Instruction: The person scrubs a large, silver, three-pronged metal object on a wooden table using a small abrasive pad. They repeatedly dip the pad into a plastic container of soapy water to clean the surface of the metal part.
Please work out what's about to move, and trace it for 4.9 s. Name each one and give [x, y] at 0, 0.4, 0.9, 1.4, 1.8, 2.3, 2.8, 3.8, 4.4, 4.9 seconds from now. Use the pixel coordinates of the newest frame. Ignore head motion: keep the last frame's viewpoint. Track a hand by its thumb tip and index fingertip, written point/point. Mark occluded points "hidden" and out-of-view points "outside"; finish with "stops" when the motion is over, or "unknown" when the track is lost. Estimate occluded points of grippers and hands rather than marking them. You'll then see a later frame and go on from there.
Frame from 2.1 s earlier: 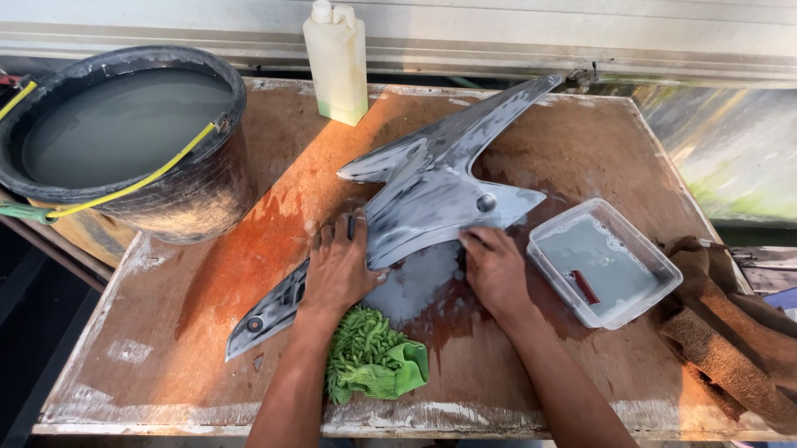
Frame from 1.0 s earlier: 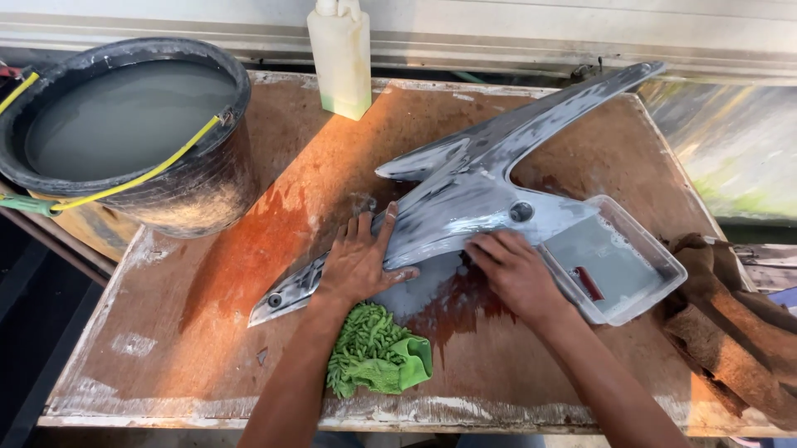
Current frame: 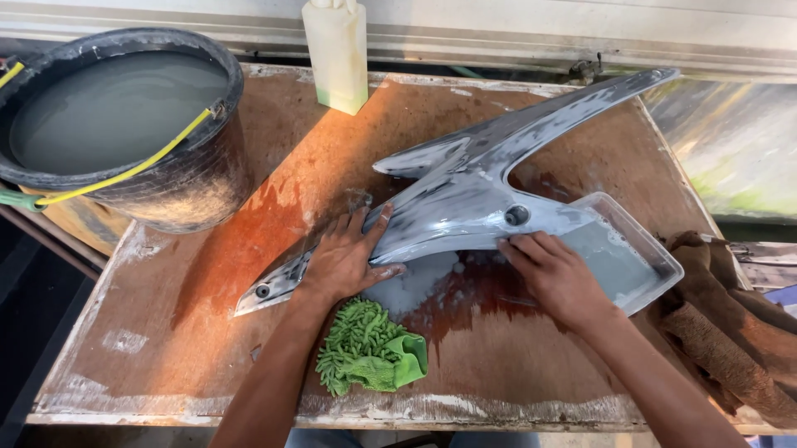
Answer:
small abrasive pad: [506, 241] [449, 244] [440, 244] [458, 247] [500, 244] [500, 238] [461, 249] [442, 246] stops
left hand: [403, 270]/[389, 206] [400, 265]/[387, 204] [389, 233]/[372, 207] [395, 229]/[366, 218] [392, 227]/[374, 205] stops
right hand: [521, 258]/[502, 249] [464, 259]/[447, 249] [441, 258]/[431, 247] [470, 267]/[456, 255] [504, 269]/[493, 252] [504, 262]/[493, 241] [473, 267]/[460, 247] [438, 267]/[423, 247] [443, 258]/[430, 240] [441, 261]/[433, 245]

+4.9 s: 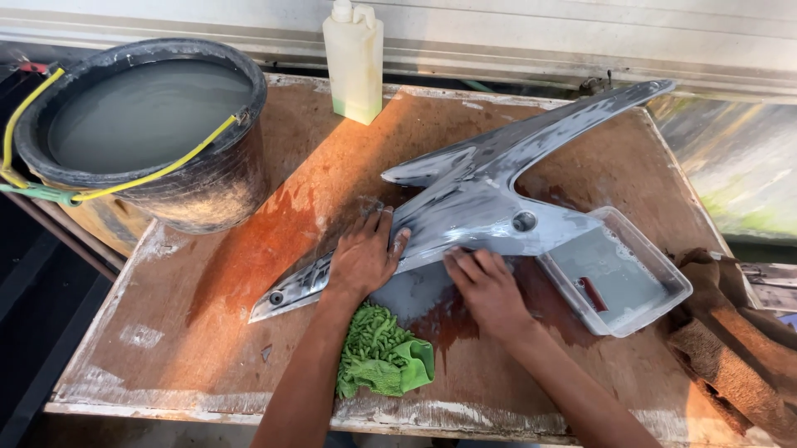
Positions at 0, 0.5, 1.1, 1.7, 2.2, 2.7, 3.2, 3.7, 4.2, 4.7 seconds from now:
small abrasive pad: [458, 251] [475, 259] [471, 253] [466, 252] [475, 248] [501, 249] [484, 244] [447, 247] [452, 249] [474, 250]
right hand: [455, 268]/[447, 252] [485, 279]/[469, 256] [473, 279]/[458, 258] [465, 274]/[450, 254] [475, 271]/[462, 250] [506, 274]/[487, 247] [488, 268]/[471, 244] [455, 269]/[436, 250] [449, 270]/[439, 255] [476, 265]/[464, 254]

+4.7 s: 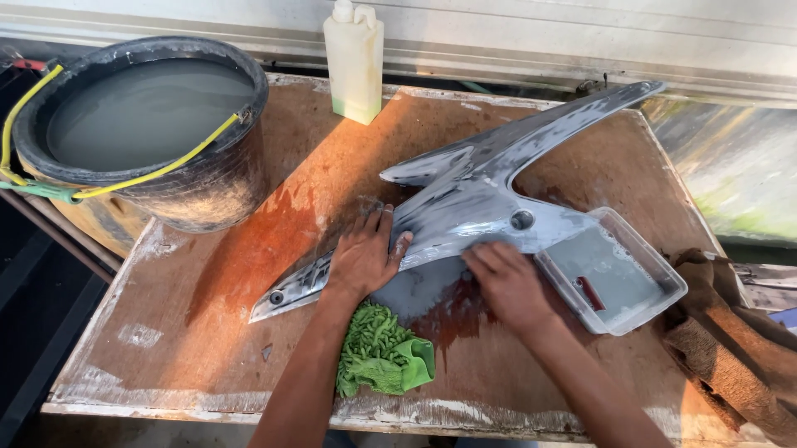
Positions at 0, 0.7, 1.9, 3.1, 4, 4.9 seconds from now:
small abrasive pad: [473, 250] [450, 250] [479, 243] [480, 242] [480, 243] [447, 250]
left hand: [406, 234]/[387, 208] [405, 230]/[386, 206] [407, 239]/[386, 210] [416, 255]/[388, 208] [419, 274]/[387, 206] [415, 272]/[385, 206]
right hand: [475, 264]/[463, 254] [460, 276]/[442, 249] [488, 268]/[467, 248] [486, 267]/[467, 239] [489, 275]/[468, 242] [452, 271]/[425, 247]

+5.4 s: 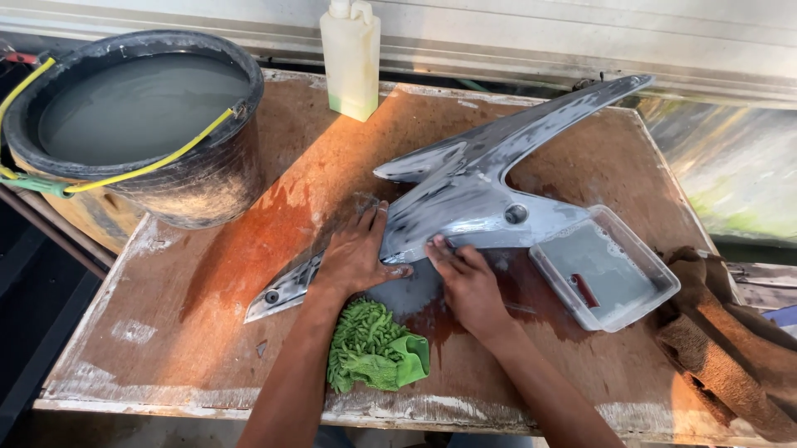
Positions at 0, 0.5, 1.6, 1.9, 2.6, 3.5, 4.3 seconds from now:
small abrasive pad: [446, 246] [446, 245] [421, 258] [470, 233] [409, 260] [462, 245] [423, 256]
left hand: [413, 270]/[383, 205] [413, 270]/[384, 206] [394, 228]/[388, 204] [395, 225]/[390, 202] [392, 226]/[386, 205] stops
right hand: [448, 268]/[424, 242] [452, 266]/[431, 245] [431, 286]/[405, 257] [465, 256]/[449, 227] [421, 283]/[395, 259] [468, 280]/[445, 248] [433, 282]/[407, 258]

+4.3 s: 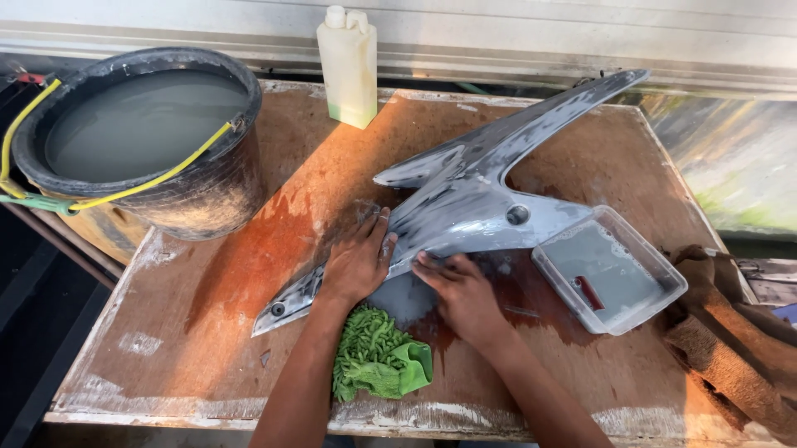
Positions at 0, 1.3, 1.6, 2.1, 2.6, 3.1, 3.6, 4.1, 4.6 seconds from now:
small abrasive pad: [427, 260] [514, 235] [441, 251] [448, 243] [438, 251] [424, 261] [430, 258] [442, 253] [473, 247]
left hand: [391, 234]/[387, 210] [407, 251]/[387, 211] [415, 268]/[386, 212] [415, 277]/[385, 214] [414, 277]/[386, 213] [396, 244]/[387, 213] [395, 242]/[386, 210] [404, 250]/[386, 211] [409, 275]/[385, 214]
right hand: [438, 286]/[410, 263] [513, 253]/[495, 231] [451, 271]/[425, 253] [455, 260]/[433, 241] [452, 276]/[419, 252] [446, 286]/[416, 266] [438, 271]/[421, 265] [449, 265]/[432, 253] [477, 255]/[461, 244]

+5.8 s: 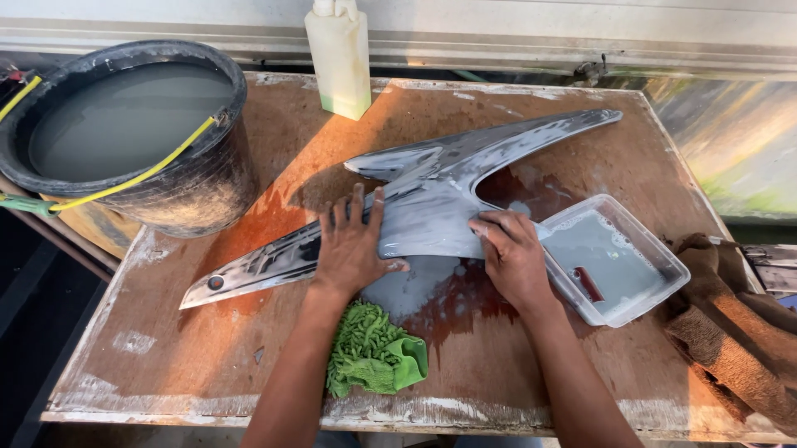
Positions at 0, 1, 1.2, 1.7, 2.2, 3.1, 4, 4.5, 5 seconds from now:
silver three-pronged panel: [430, 205] [411, 205] [413, 206] stops
small abrasive pad: [478, 227] [462, 264] [463, 264] [453, 260] [457, 262] [464, 265] [430, 252] [432, 252] [437, 249]
left hand: [404, 269]/[378, 192] [388, 253]/[368, 191] [397, 212]/[366, 180] [434, 235]/[389, 175] [428, 235]/[400, 179] [409, 266]/[404, 186] stops
right hand: [479, 231]/[469, 221] [469, 269]/[459, 268] [469, 276]/[459, 271] [458, 280]/[447, 268] [456, 285]/[451, 268] [478, 281]/[464, 273] [444, 269]/[426, 258] [439, 271]/[430, 262] [443, 262]/[434, 255]

